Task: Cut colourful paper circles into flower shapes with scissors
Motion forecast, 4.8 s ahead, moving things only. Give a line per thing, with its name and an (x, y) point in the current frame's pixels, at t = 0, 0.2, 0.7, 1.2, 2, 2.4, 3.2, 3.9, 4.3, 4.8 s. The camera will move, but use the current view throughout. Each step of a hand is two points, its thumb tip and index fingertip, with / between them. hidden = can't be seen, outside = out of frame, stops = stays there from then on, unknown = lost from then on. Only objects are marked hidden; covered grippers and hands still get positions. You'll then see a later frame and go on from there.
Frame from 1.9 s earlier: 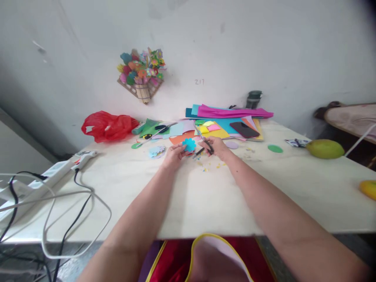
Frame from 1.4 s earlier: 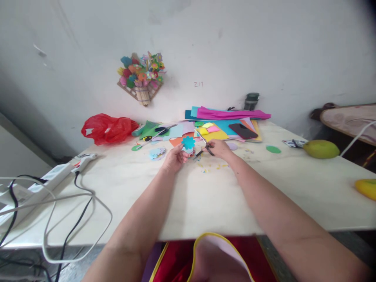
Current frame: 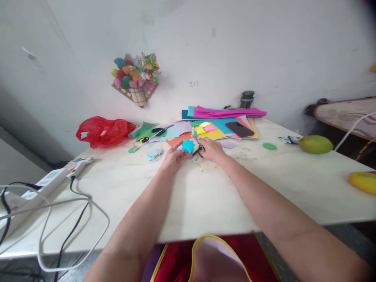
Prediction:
bright blue paper flower: (188, 146) (188, 146) (188, 147) (189, 145) (189, 146) (190, 146) (190, 149) (183, 140) stops
black-handled scissors: (199, 147) (197, 152) stops
left hand: (186, 150)/(184, 141) (185, 150)/(183, 141) (186, 151)/(185, 141) (184, 149)/(185, 146) (187, 149)/(184, 151) (186, 148)/(184, 150) (188, 151)/(184, 152) (182, 145)/(180, 146) stops
right hand: (201, 150)/(197, 145) (200, 151)/(197, 148) (196, 146)/(190, 147) (192, 147)/(198, 152) (191, 146)/(195, 149) (192, 149)/(196, 151) (193, 149)/(195, 151) (193, 152)/(193, 147) (196, 149)/(194, 147) (197, 148)/(193, 147)

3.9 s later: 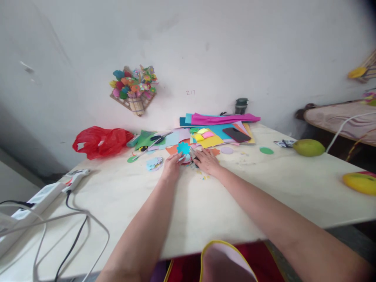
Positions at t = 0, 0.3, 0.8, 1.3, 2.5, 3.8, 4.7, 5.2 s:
bright blue paper flower: (184, 148) (183, 146) (185, 147) (193, 152) (193, 158) (189, 157) stops
left hand: (183, 153)/(181, 154) (183, 152)/(181, 153) (185, 153)/(183, 153) (192, 157)/(189, 157) (194, 158)/(191, 160) (189, 154)/(188, 157) (189, 154)/(187, 157) (188, 154)/(185, 158)
right hand: (194, 159)/(193, 154) (196, 156)/(194, 154) (197, 155)/(194, 154) (193, 151)/(199, 157) (195, 153)/(200, 158) (204, 160)/(201, 155) (195, 162)/(194, 160) (195, 164)/(195, 163)

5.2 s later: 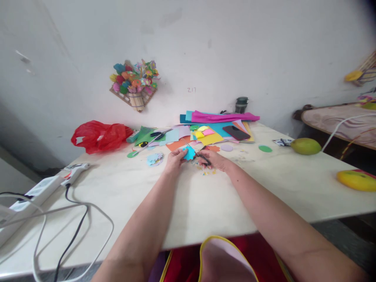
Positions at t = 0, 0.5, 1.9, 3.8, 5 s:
right hand: (196, 160)/(195, 159) (195, 161)/(193, 159) (195, 161)/(195, 160) (197, 156)/(198, 152) (194, 154)/(198, 150)

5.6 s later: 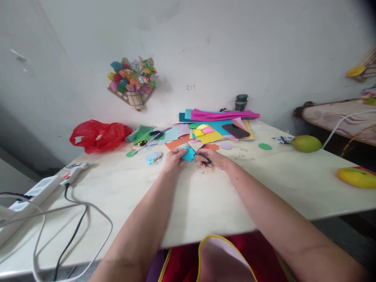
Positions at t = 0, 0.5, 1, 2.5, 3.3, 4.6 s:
black-handled scissors: (199, 155) (198, 155) (198, 155) (202, 147) (201, 146) (204, 144)
right hand: (193, 159)/(196, 158) (193, 161)/(195, 159) (193, 161)/(195, 159) (195, 152)/(198, 145) (193, 152)/(198, 146) (199, 150)/(201, 143)

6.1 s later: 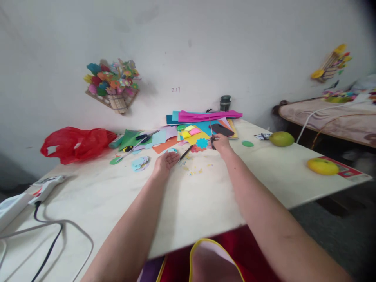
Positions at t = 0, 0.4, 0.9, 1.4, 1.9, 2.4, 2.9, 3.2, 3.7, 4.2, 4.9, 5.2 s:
bright blue paper flower: (202, 143) (207, 155) stops
black-handled scissors: (212, 138) (213, 144) (215, 144) (197, 146) (188, 153) (186, 153) (183, 155) (182, 153) (180, 152) (184, 155) stops
left hand: (170, 152)/(174, 152) (169, 151)/(174, 153) (167, 150)/(172, 152) (159, 153)/(159, 154) (171, 159)/(165, 153) (172, 156)/(169, 154) (168, 157)/(170, 155) (176, 159)/(170, 156) (170, 154)/(170, 157) (169, 153)/(169, 156) (167, 157)/(169, 156) (168, 160)/(169, 156)
right hand: (209, 144)/(208, 138) (211, 146)/(210, 144) (216, 148)/(214, 146) (198, 151)/(197, 147) (192, 157)/(191, 154) (193, 156)/(193, 155) (189, 158)/(189, 154) (190, 155)/(189, 152) (189, 152)/(188, 151) (176, 160)/(175, 158) stops

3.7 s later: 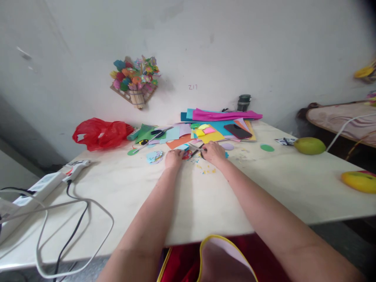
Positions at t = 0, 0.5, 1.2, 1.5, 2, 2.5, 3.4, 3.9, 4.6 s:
orange paper circle: hidden hidden hidden hidden (183, 153) (182, 152) (195, 140) (179, 156) (180, 157)
red paper circle: (186, 156) (186, 156) (186, 156) (186, 156) (186, 156) (183, 155) (191, 136) (189, 159) (189, 156)
left hand: (183, 150)/(183, 153) (182, 149)/(181, 153) (180, 153)/(182, 153) (181, 156)/(182, 152) (178, 152)/(179, 150) (178, 151)/(179, 150) (179, 155)/(183, 151) (174, 152)/(177, 147) (178, 154)/(175, 153)
right hand: (203, 151)/(202, 149) (189, 157)/(188, 155) (189, 158)/(188, 155) (188, 157)/(187, 155) (191, 159)/(186, 158) (188, 153)/(186, 155) (197, 138)/(195, 141) (191, 151)/(188, 146) (189, 158)/(185, 151)

